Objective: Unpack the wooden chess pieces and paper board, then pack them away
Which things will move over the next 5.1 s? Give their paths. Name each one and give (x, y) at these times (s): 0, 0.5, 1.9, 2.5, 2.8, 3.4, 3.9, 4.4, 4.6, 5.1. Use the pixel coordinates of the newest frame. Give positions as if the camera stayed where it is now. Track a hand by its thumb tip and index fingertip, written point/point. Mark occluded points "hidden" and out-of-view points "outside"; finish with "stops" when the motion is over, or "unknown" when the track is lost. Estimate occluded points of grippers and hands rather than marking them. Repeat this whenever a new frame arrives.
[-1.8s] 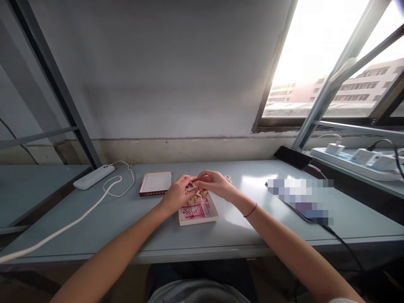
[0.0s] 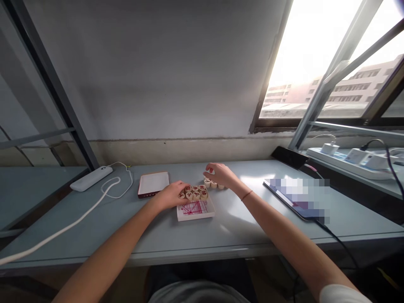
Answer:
white chess box tray: (195, 207) (195, 205) (192, 198) stops
round wooden chess pieces: hidden hidden hidden hidden hidden (211, 179) (205, 173) (192, 186) (190, 189) (187, 195)
left hand: (188, 201)/(192, 188) (198, 220)/(196, 213) (181, 196)/(182, 196) (173, 184)/(177, 186) (174, 184)/(177, 185) (177, 184)/(177, 186) (183, 185)/(184, 179) (192, 191)/(191, 189) (191, 198)/(188, 199) (178, 185)/(180, 188)
right hand: (204, 174)/(206, 173) (205, 180)/(207, 179) (193, 192)/(189, 189) (186, 198)/(185, 197) (183, 197)/(182, 194) (212, 181)/(211, 181) (200, 178)/(201, 172) (192, 182)/(192, 182) (197, 188)/(193, 185) (193, 197)/(187, 197)

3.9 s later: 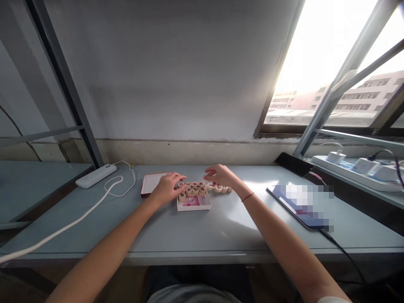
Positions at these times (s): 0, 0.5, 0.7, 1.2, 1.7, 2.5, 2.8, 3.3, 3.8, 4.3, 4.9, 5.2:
round wooden chess pieces: (209, 176) (196, 189) (194, 192) (190, 197) (190, 198) (191, 197) (191, 197) (191, 197) hidden hidden hidden hidden
round wooden chess pieces: hidden hidden hidden hidden hidden (219, 183) (219, 182) (218, 183) (190, 187) (197, 197) stops
left hand: (187, 187)/(188, 180) (196, 193)/(195, 191) (195, 200)/(192, 201) (183, 187)/(184, 189) (183, 188)/(184, 191) (191, 194)/(192, 186) (191, 194)/(192, 188) (192, 196)/(193, 191) (196, 189)/(198, 181) (201, 200)/(199, 201) (192, 199)/(197, 186) (192, 199)/(196, 186)
right hand: (204, 180)/(205, 175) (197, 185)/(196, 184) (201, 190)/(197, 187) (196, 199)/(190, 199) (194, 199)/(192, 201) (220, 183)/(222, 183) (219, 184)/(220, 181) (216, 184)/(220, 183) (194, 186)/(195, 188) (208, 184)/(205, 180) (205, 198)/(203, 196) (201, 197)/(198, 196)

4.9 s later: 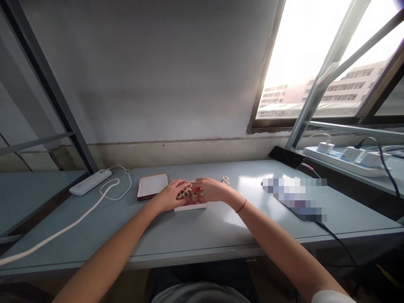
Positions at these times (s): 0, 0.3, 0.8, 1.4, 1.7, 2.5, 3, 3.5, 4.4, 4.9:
round wooden chess pieces: hidden hidden (222, 178) (212, 170) (182, 188) (198, 194) stops
left hand: (188, 198)/(192, 185) (188, 199)/(191, 186) (187, 198)/(191, 187) (191, 192)/(193, 180) (191, 188)/(191, 184) (200, 200)/(201, 198) (198, 197)/(199, 194) (189, 216)/(190, 183) (186, 211)/(190, 183) (185, 211)/(189, 184)
right hand: (201, 197)/(198, 195) (196, 196)/(193, 195) (219, 178)/(223, 178) (208, 169)/(210, 171) (187, 181)/(189, 182) (201, 167)/(203, 172) (201, 187)/(198, 181) (204, 199)/(202, 193) (206, 187)/(202, 183) (208, 191)/(207, 185)

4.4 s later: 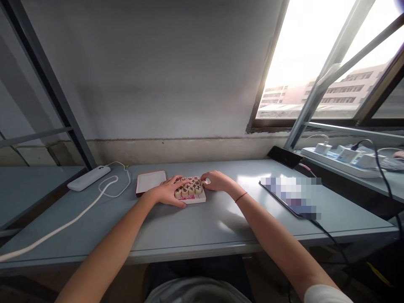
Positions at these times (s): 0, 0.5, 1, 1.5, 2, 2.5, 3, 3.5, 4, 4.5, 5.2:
round wooden chess pieces: (206, 182) (208, 183) (187, 182) (179, 193) (178, 194) (177, 193) (178, 196) (179, 196) (177, 197) hidden hidden
round wooden chess pieces: hidden hidden hidden hidden hidden hidden hidden (215, 186) (215, 185) (214, 185) (183, 188)
left hand: (184, 208)/(189, 180) (184, 208)/(188, 182) (192, 185)/(194, 178) (180, 198)/(186, 192) (182, 199)/(187, 195) (182, 199)/(184, 194) (178, 198)/(180, 200) (176, 193)/(178, 194) (176, 190)/(181, 190) (185, 208)/(182, 204) (190, 191)/(191, 183)
right hand: (204, 185)/(201, 181) (206, 189)/(205, 183) (191, 184)/(192, 183) (191, 184)/(191, 183) (190, 185)/(190, 183) (190, 186)/(189, 185) (189, 190)/(187, 188) (179, 192)/(181, 195) (194, 183)/(191, 186) (216, 190)/(211, 187) (188, 189)/(189, 190)

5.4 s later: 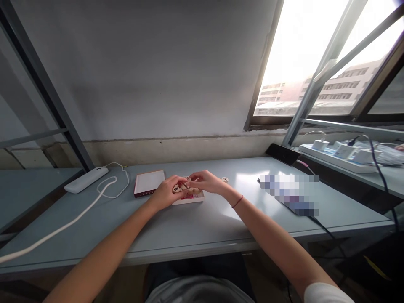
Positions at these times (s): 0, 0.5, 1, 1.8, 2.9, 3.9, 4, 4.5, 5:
round wooden chess pieces: (177, 189) (182, 195) (183, 196) hidden hidden hidden hidden hidden hidden
round wooden chess pieces: (220, 182) (220, 182) (220, 182) (219, 180) (186, 186) (190, 189) (192, 190) (192, 195) hidden
left hand: (188, 191)/(188, 185) (187, 204)/(190, 198) (183, 205)/(182, 196) (190, 203)/(189, 199) (192, 192)/(190, 188) (191, 199)/(191, 199) (191, 201)/(190, 198) (190, 202)/(189, 194) (198, 206)/(198, 199)
right hand: (188, 184)/(189, 186) (190, 193)/(188, 188) (186, 202)/(190, 196) (222, 187)/(215, 179) (190, 184)/(191, 181) (194, 189)/(192, 184) (197, 192)/(192, 187) (198, 199)/(196, 197) (219, 187)/(218, 179)

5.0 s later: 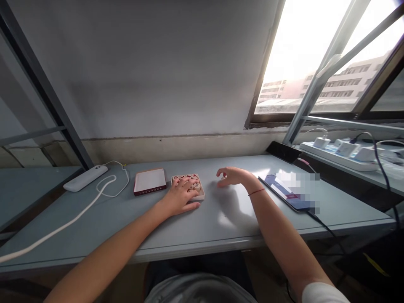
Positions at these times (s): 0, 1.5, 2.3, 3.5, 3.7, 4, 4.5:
red and yellow box lid: (150, 181) (150, 181) (165, 166) (184, 187) (186, 184) stops
round wooden chess pieces: (224, 178) (199, 190) (196, 191) hidden hidden hidden hidden
left hand: (198, 204)/(197, 197) (195, 199)/(190, 189) (161, 170)/(163, 172) (175, 190)/(173, 186) (176, 186)/(175, 183) (176, 184)/(174, 182) (167, 176)/(166, 181)
right hand: (219, 185)/(217, 177) (198, 195)/(199, 193) (198, 173)/(197, 167) (193, 194)/(193, 184) (196, 189)/(193, 179) (197, 186)/(194, 178) (202, 173)/(203, 174)

